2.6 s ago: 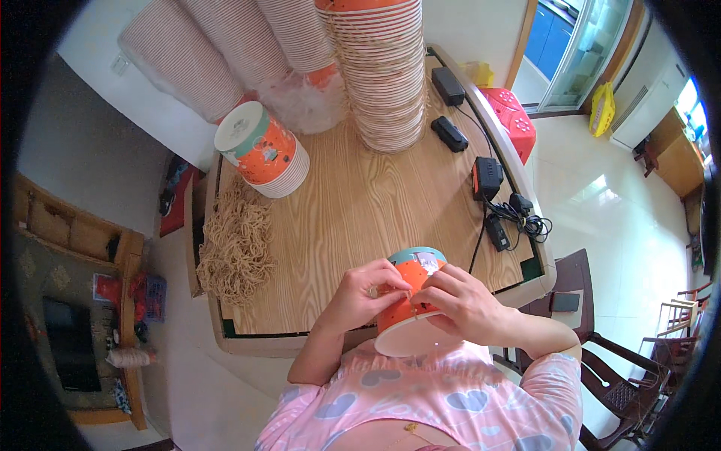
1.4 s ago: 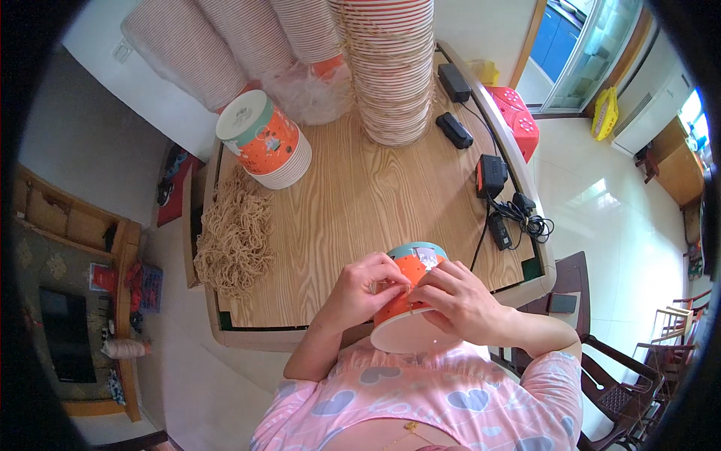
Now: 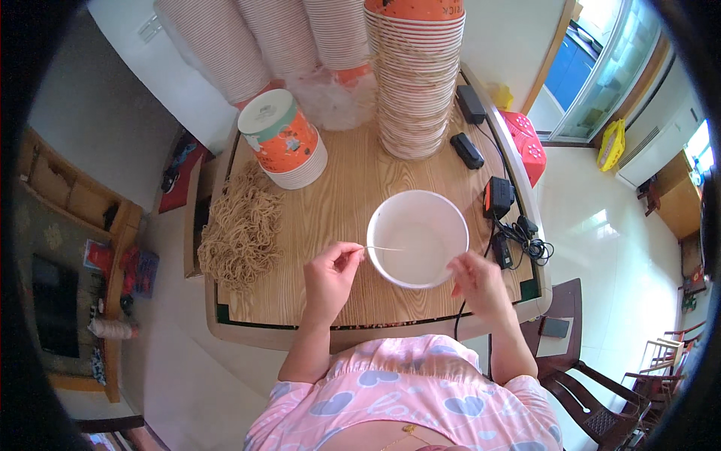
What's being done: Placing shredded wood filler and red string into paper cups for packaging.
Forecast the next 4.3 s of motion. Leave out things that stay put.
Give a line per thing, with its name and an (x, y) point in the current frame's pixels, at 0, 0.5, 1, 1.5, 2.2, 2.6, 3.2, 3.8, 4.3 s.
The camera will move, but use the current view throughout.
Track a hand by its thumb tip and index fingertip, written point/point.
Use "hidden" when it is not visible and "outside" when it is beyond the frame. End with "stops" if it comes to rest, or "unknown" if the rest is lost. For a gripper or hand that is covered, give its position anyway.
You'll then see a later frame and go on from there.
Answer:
orange paper bucket with white interior: (417, 239) (403, 264) (399, 270) (404, 270) (404, 268) (417, 269) (430, 280) (417, 282) (419, 284)
piece of tan twine: (381, 248) (392, 267) (418, 281) (383, 253) (373, 242) (376, 243) (384, 294) (390, 288) (375, 277)
left hand: (360, 254)/(358, 252) (406, 299)/(410, 292) (402, 321)/(408, 312) (353, 240)/(357, 233) (362, 240)/(370, 230) (371, 248)/(372, 245) (377, 285)/(383, 283) (377, 268)/(386, 268) (380, 267)/(388, 265)
right hand: (455, 267)/(453, 268) (408, 268)/(400, 272) (412, 222)/(397, 233) (396, 251)/(395, 252) (381, 244)/(381, 241) (384, 247)/(384, 244) (383, 330)/(366, 319) (396, 337)/(373, 323) (383, 303)/(368, 296)

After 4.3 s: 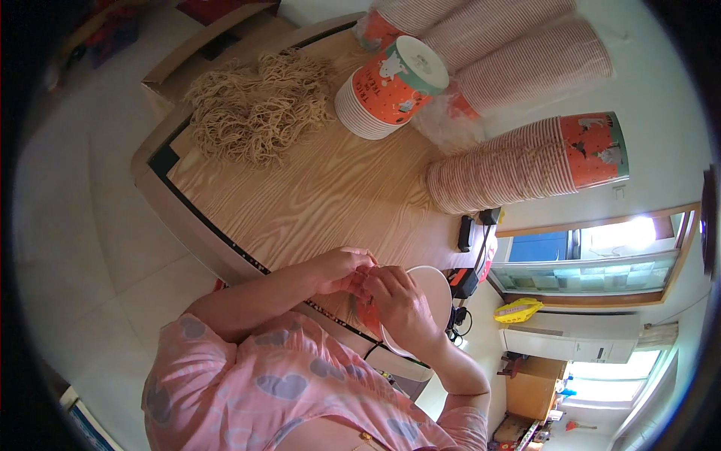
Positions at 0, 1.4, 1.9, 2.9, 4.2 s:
piece of tan twine: (370, 272) (387, 273) (395, 272) (395, 277) (403, 264)
left hand: (370, 263)/(376, 267) (376, 258)/(382, 261) (390, 263)/(389, 267) (391, 273)/(399, 270) (397, 263)/(400, 258)
right hand: (373, 303)/(368, 288) (396, 284)/(400, 278) (398, 283)/(404, 276) (404, 281)/(405, 271) (407, 268)/(412, 262)

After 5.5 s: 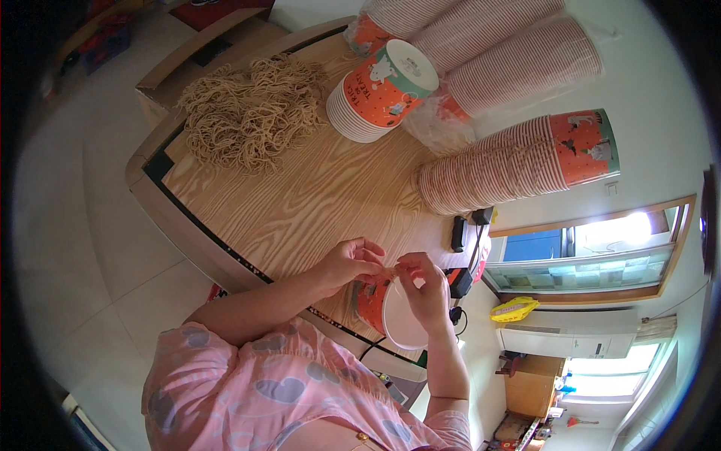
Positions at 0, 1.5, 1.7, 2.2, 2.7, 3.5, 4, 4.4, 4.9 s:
orange paper bucket with white interior: (398, 307) (401, 308) (403, 312) (413, 316) (406, 314) stops
piece of tan twine: (393, 268) (439, 292) (449, 297) (377, 298) (374, 292) (393, 278) (395, 277) (394, 276) (403, 278)
left hand: (379, 267)/(381, 253) (377, 278)/(376, 271) (386, 281)/(381, 278) (393, 282)/(391, 292) (386, 272)/(388, 280) (389, 275)/(386, 280) (392, 274)/(389, 274) (391, 276)/(390, 275) (399, 272)/(399, 272)
right hand: (401, 271)/(404, 263) (476, 303)/(466, 302) (487, 314)/(478, 312) (356, 335)/(353, 321) (392, 303)/(388, 289) (404, 288)/(404, 277) (401, 285)/(404, 279) (398, 283)/(400, 278) (412, 283)/(412, 278)

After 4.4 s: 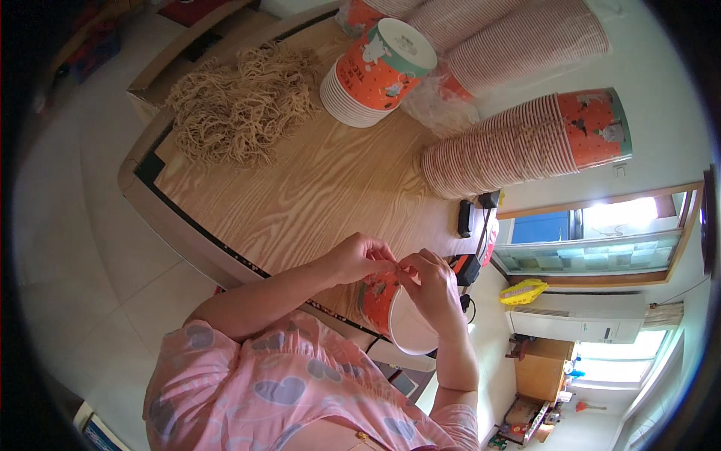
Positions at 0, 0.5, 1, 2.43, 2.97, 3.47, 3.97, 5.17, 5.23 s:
piece of tan twine: (398, 267) (407, 269) (407, 275) stops
left hand: (394, 268)/(393, 265) (403, 263)/(402, 263) (407, 267)/(407, 263) (410, 272)/(411, 267) (411, 272)/(409, 269) (411, 270)/(411, 265) (408, 275)/(409, 267) stops
right hand: (401, 274)/(404, 269) (416, 274)/(416, 269) (414, 282)/(413, 278) (420, 282)/(420, 277) (417, 281)/(427, 274) stops

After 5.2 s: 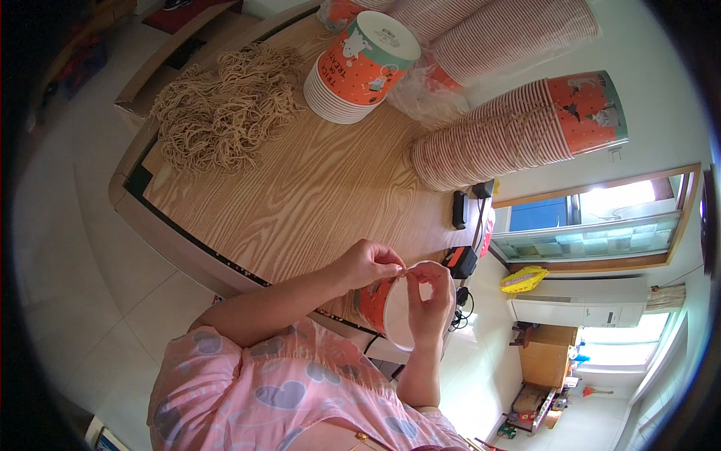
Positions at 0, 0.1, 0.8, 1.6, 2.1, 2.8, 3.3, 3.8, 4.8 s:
orange paper bucket with white interior: (403, 306) (404, 306) (405, 305) (402, 312) (410, 306) (415, 313) stops
piece of tan twine: (404, 272) (405, 271) (401, 271) (397, 275) (377, 274) (363, 263) (373, 278) (368, 274) (372, 272)
left hand: (400, 270)/(402, 269) (399, 269)/(402, 269) (395, 265)/(401, 271) (393, 275)/(397, 270) (376, 278)/(380, 253) (357, 271)/(363, 249) (360, 274)/(367, 250) (367, 275)/(368, 260) (368, 275)/(368, 262)
right hand: (412, 275)/(420, 269) (411, 275)/(419, 270) (408, 280)/(417, 276) (406, 280)/(411, 275) (387, 273)/(392, 267) (371, 269)/(371, 261) (388, 274)/(390, 265) (378, 280)/(382, 273) (381, 274)/(385, 269)

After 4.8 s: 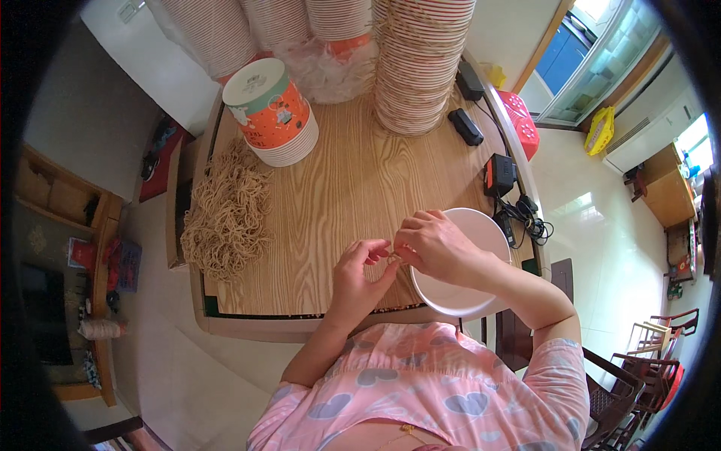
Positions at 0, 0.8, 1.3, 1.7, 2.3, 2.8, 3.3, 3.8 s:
orange paper bucket with white interior: (460, 263) (458, 262) (457, 260) (458, 261) (458, 261) (451, 259) (442, 269) (440, 270)
piece of tan twine: (393, 256) (393, 253) (396, 252) (400, 262) (406, 258) (410, 241) (428, 222) (431, 222)
left hand: (393, 260)/(385, 250) (390, 255)/(389, 251) (384, 250)/(389, 254) (392, 263)/(395, 263) (398, 254)/(400, 256) (400, 242)/(405, 239) (429, 237)/(430, 221) (422, 232)/(427, 227)
right hand: (400, 253)/(404, 246) (399, 252)/(404, 245) (402, 250)/(406, 243) (402, 246)/(406, 241) (404, 249)/(406, 242) (417, 261)/(421, 248) (437, 225)/(437, 221) (433, 226)/(430, 215)

